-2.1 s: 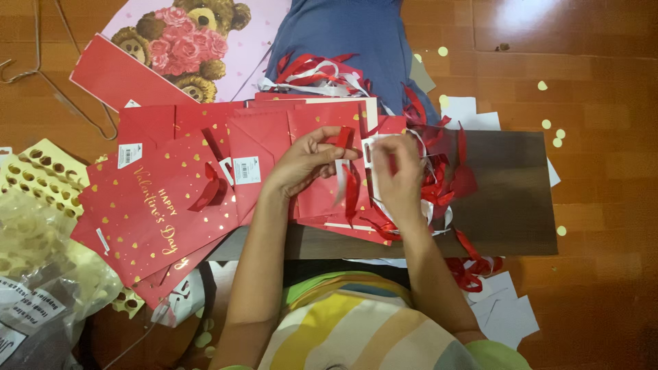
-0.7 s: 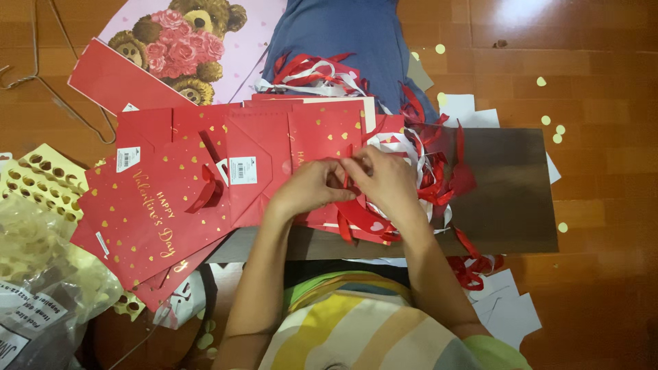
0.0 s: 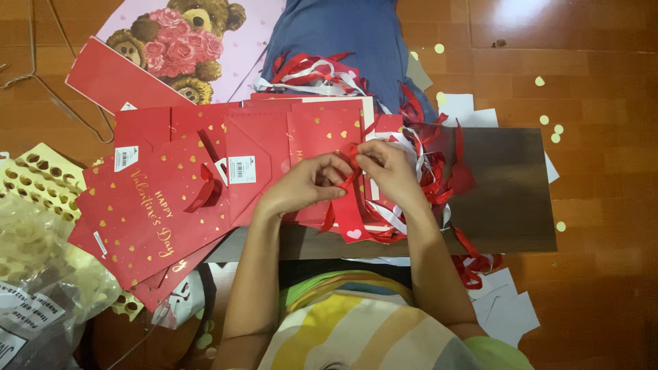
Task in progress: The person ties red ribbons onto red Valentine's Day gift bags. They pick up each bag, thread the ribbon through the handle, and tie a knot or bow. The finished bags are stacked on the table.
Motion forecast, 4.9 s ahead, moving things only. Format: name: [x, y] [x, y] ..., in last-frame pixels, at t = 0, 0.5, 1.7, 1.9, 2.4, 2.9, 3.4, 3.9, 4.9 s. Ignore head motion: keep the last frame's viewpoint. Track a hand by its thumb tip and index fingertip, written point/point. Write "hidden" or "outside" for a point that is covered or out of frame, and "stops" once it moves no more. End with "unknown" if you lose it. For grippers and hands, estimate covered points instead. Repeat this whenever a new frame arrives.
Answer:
red satin ribbon: [347, 164] [344, 157] [352, 196] [357, 197] [339, 174] [337, 154] [335, 165] [336, 169] [361, 168]
red gift tag with heart: [350, 214] [351, 191] [348, 202] [348, 204] [346, 199] [344, 200] [341, 196] [349, 195] [343, 200]
left hand: [343, 195]/[349, 175] [337, 173]/[339, 147] [357, 193]/[355, 192] [354, 194]/[355, 197] [329, 145]/[336, 142] [348, 144]/[342, 132] [341, 146]/[337, 146] [336, 153]/[342, 126] [355, 164]/[356, 137]
right hand: [359, 160]/[358, 154] [360, 165]/[356, 155] [370, 188]/[364, 177] [369, 186]/[364, 179] [371, 194]/[359, 189] [365, 162]/[362, 152] [364, 146]/[363, 133] [377, 158]/[373, 145] [371, 194]/[369, 197]

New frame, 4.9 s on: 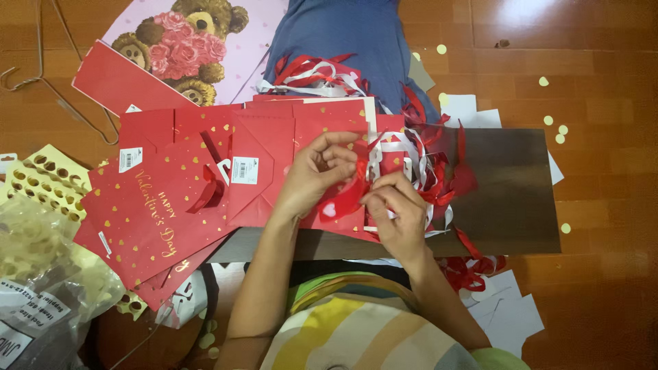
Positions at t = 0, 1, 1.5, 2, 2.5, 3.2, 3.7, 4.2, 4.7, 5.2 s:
red satin ribbon: [360, 170] [361, 175] [359, 177] [337, 156] [337, 156] [337, 156] [337, 156] [337, 156] [338, 154] [382, 178]
red gift tag with heart: [342, 201] hidden hidden [299, 161] [299, 161] [299, 161] [299, 161] [299, 161] [299, 161] [308, 179]
left hand: [354, 165]/[355, 138] [361, 182]/[372, 146] [311, 173]/[328, 146] [355, 195]/[368, 175] [345, 189]/[347, 182] [345, 195]/[337, 195] [345, 197]/[338, 196] [350, 192]/[341, 189] [357, 200]/[342, 190] [350, 194]/[338, 203]
right hand: [370, 196]/[368, 199] [379, 189]/[382, 180] [387, 197]/[384, 189] [372, 216]/[367, 213] [376, 190]/[373, 187] [372, 200]/[376, 174] [374, 195]/[370, 175] [359, 198]/[357, 187] [364, 197]/[364, 192] [438, 170]/[431, 164]

